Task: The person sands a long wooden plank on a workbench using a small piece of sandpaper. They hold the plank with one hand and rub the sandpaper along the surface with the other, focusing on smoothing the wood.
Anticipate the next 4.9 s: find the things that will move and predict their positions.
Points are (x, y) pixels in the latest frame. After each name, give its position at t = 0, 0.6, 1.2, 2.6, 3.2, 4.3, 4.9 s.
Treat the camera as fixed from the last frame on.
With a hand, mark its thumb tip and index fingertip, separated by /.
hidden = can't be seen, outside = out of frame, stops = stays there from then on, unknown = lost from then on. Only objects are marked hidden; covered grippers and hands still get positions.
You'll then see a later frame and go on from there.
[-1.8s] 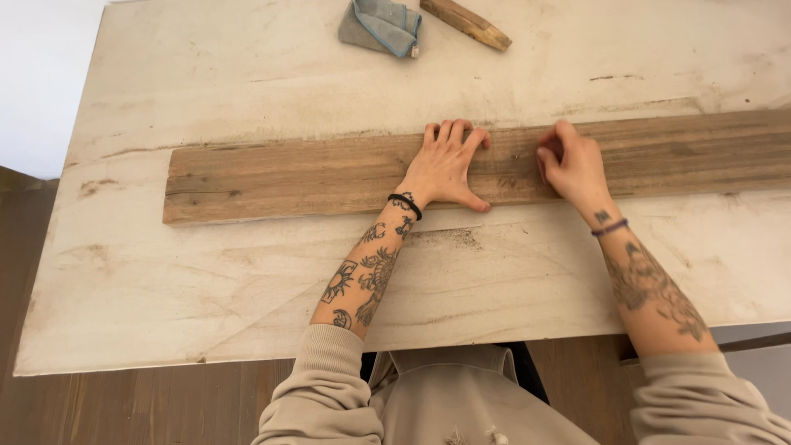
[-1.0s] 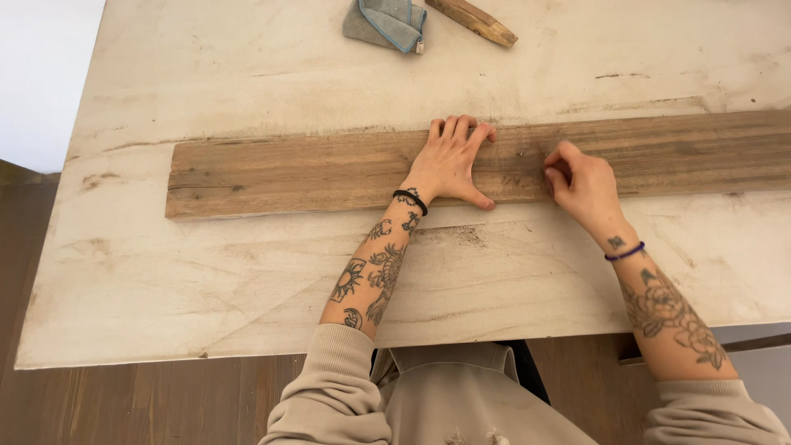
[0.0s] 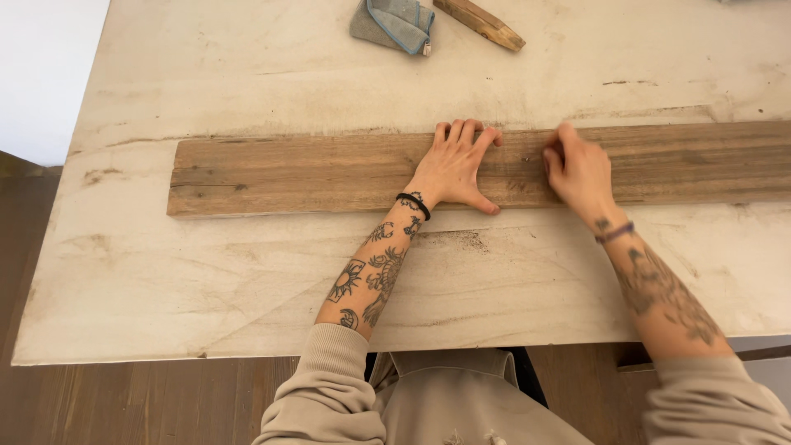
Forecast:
small maroon sandpaper piece: (552, 157) (552, 156) (564, 161) (545, 147) (541, 154) (565, 171) (543, 164)
right hand: (547, 154)/(549, 147) (546, 147)/(550, 140) (557, 157)/(560, 146) (546, 153)/(536, 154) (540, 162)/(537, 169) (557, 167)/(558, 165) (550, 167)/(547, 163)

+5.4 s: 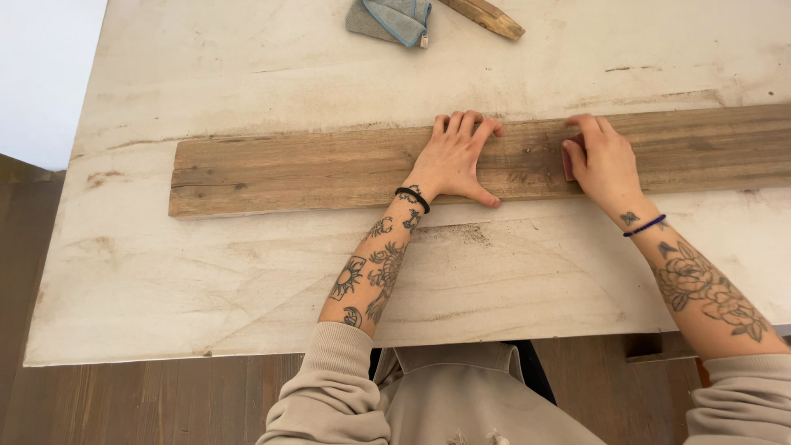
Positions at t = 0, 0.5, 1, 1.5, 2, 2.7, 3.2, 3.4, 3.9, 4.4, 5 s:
small maroon sandpaper piece: (572, 157) (562, 148) (563, 156) (563, 139) (565, 149) (599, 156) (624, 141) (595, 163) (570, 164) (570, 149) (563, 167)
right hand: (569, 143)/(569, 124) (559, 133)/(562, 127) (561, 142)/(565, 137) (563, 126)/(568, 115) (563, 136)/(568, 121) (600, 188)/(593, 144) (641, 149)/(641, 135) (595, 162)/(606, 161) (581, 169)/(568, 152) (598, 156)/(567, 136) (577, 183)/(560, 160)

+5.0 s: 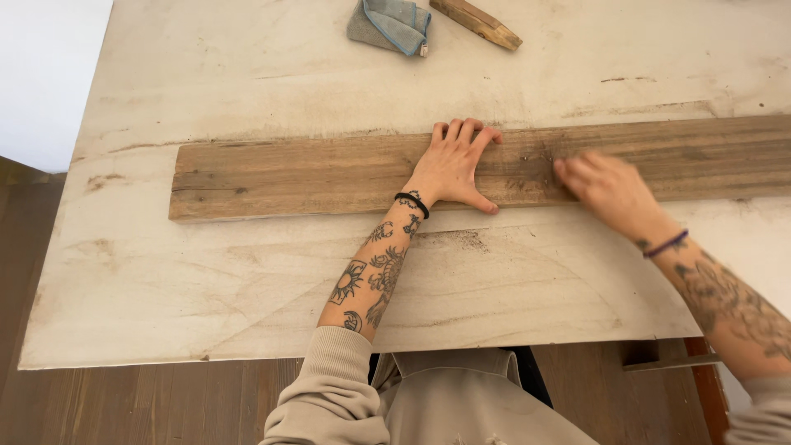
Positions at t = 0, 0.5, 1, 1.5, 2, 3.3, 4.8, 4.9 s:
small maroon sandpaper piece: (560, 174) (543, 173) (542, 174) (562, 176) (541, 174) (504, 174) (551, 134) (547, 134)
right hand: (574, 190)/(557, 168) (561, 179)/(543, 170) (566, 182)/(546, 171) (585, 182)/(563, 169) (562, 177)/(544, 173) (527, 178)/(505, 170) (536, 144)/(549, 105) (538, 141)/(547, 110)

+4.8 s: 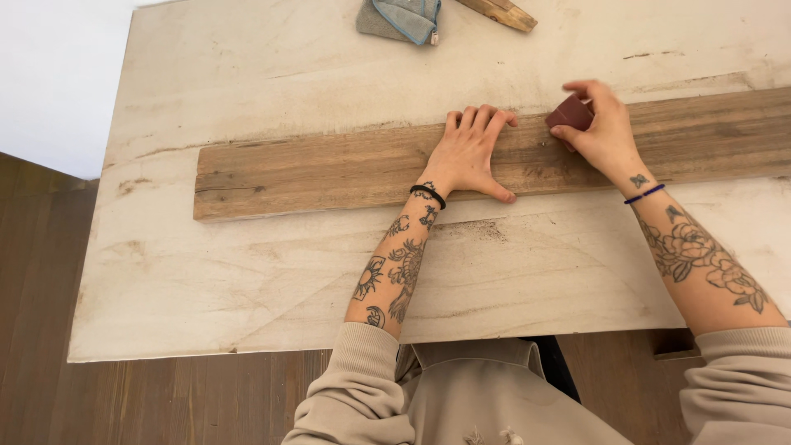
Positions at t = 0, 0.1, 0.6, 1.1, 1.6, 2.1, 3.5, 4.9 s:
small maroon sandpaper piece: (569, 119) (564, 118) (546, 111) (551, 114) (549, 128) (553, 123) (562, 117) (563, 121)
right hand: (553, 130)/(565, 89) (554, 127)/(564, 94) (544, 118)/(550, 100) (548, 122)/(556, 104) (547, 142)/(555, 124) (553, 130)/(562, 114) (556, 127)/(566, 109) (559, 125)/(568, 110)

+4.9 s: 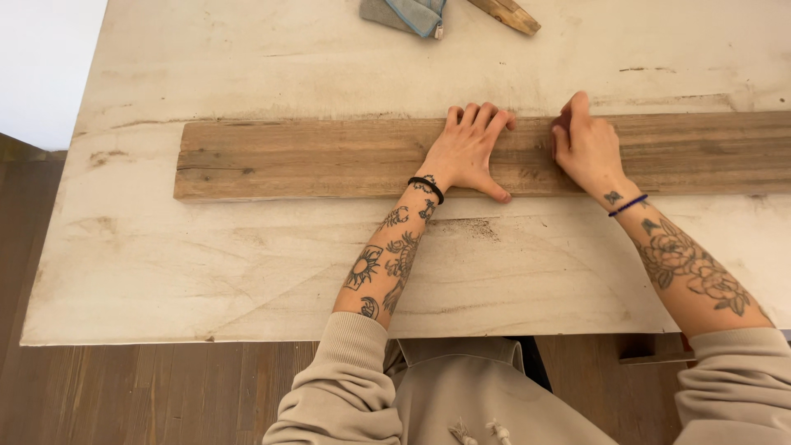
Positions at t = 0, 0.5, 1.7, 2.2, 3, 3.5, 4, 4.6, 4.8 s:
small maroon sandpaper piece: (560, 125) (557, 121) (563, 116) (571, 115) (582, 107) (555, 112) (565, 127) (555, 132) (587, 123)
left hand: (506, 202)/(507, 132) (506, 201)/(508, 127) (506, 202)/(507, 129) (507, 204)/(511, 111) stops
right hand: (556, 129)/(566, 115) (559, 122)/(567, 113) (565, 118)/(575, 108) (571, 117)/(581, 106) (574, 111)/(589, 92) (544, 126)/(539, 121) (565, 135)/(561, 136) (551, 137)/(549, 138) (584, 131)/(583, 129)

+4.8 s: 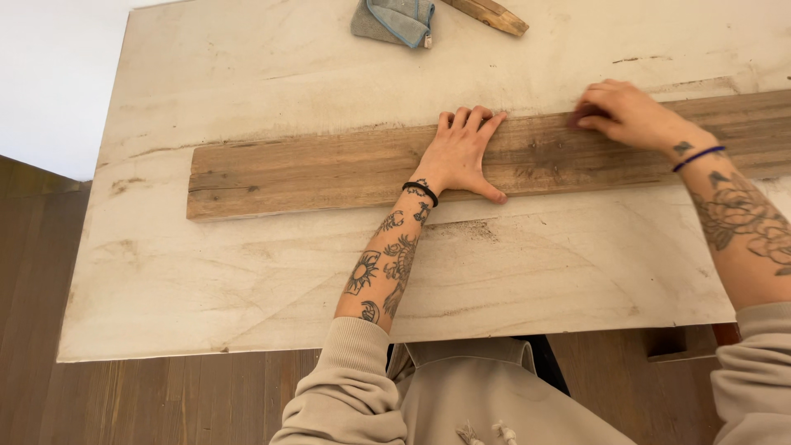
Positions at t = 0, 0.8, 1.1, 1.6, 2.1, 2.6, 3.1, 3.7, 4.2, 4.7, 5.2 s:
small maroon sandpaper piece: (583, 115) (565, 125) (540, 126) (560, 131) (586, 125) (578, 126) (549, 130) (581, 130) (575, 142) (584, 136) (572, 142)
right hand: (581, 124)/(580, 122) (561, 132)/(565, 127) (536, 135)/(540, 127) (558, 136)/(559, 133) (586, 130)/(586, 127) (574, 134)/(575, 127) (547, 132)/(547, 132) (580, 134)/(581, 131) (573, 138)/(570, 130) (574, 129)/(572, 120) (566, 143)/(562, 138)

